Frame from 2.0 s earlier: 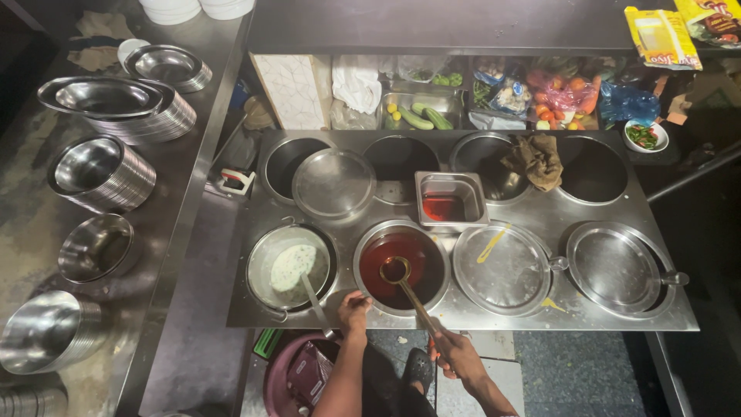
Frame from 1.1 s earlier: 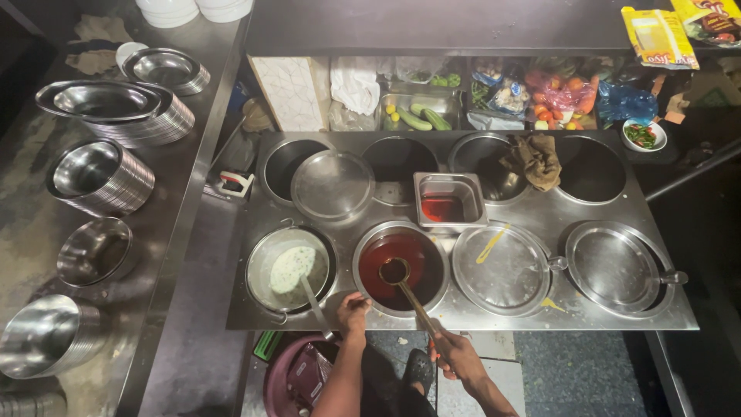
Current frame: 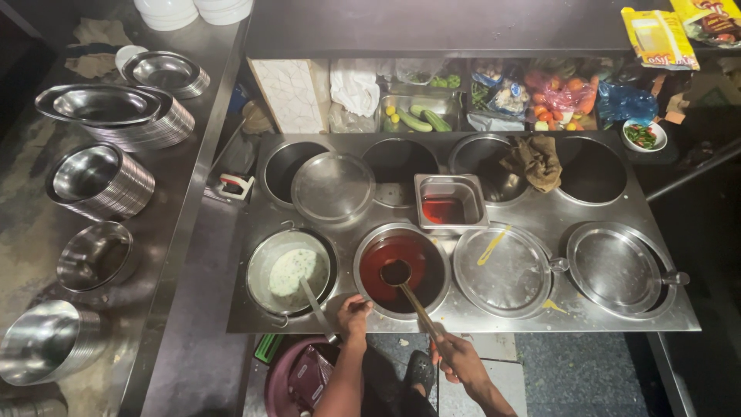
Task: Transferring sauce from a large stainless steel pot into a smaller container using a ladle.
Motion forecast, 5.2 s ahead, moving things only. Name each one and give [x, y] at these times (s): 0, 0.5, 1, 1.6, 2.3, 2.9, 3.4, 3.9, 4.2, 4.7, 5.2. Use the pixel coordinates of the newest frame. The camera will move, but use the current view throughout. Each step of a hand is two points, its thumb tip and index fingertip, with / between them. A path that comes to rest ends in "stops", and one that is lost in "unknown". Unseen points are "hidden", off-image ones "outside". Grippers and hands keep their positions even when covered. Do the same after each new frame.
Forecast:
long-handled steel ladle: [416, 303] [426, 316] [467, 270] [484, 257] [487, 254] [489, 255] [489, 254] [470, 273] [440, 304] [428, 305] [428, 304]
right hand: [440, 339]/[433, 351] [463, 364]/[450, 361] [489, 320]/[476, 312] [504, 305]/[497, 290] [506, 302]/[500, 288] [507, 303]/[502, 288] [507, 303]/[503, 289] [499, 324]/[487, 317] [477, 352]/[464, 342] [460, 349]/[454, 336] [459, 352]/[457, 333]

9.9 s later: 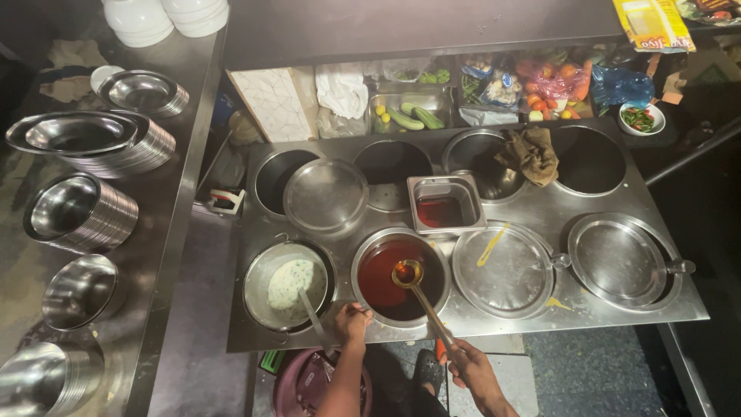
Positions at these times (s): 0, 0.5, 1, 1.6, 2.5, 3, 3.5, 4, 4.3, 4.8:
right hand: [452, 346]/[441, 347] [453, 346]/[442, 345] [453, 346]/[441, 348] [452, 347]/[442, 345] [453, 346]/[443, 344] [452, 345]/[442, 341] [453, 345]/[442, 342] [453, 346]/[443, 347] [454, 348]/[443, 343] [459, 360]/[450, 343]

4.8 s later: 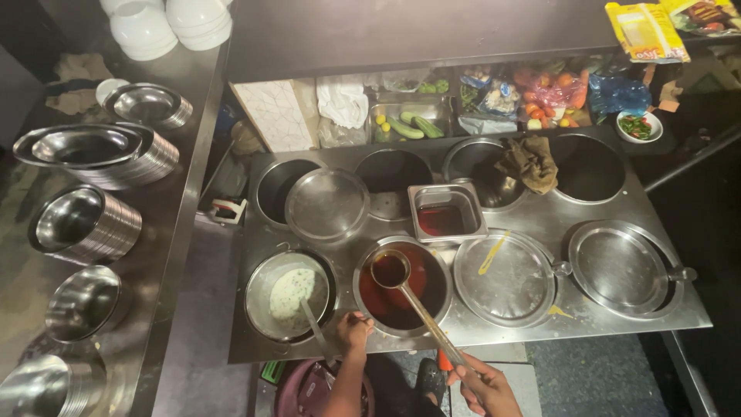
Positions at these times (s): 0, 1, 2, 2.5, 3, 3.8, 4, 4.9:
long-handled steel ladle: [426, 317] [481, 267] [490, 263] [422, 337] [422, 336] [430, 326] stops
right hand: [461, 370]/[451, 352] [500, 321]/[497, 297] [516, 323]/[505, 309] [458, 390]/[455, 378] [459, 385]/[457, 368] [453, 362]/[448, 356] stops

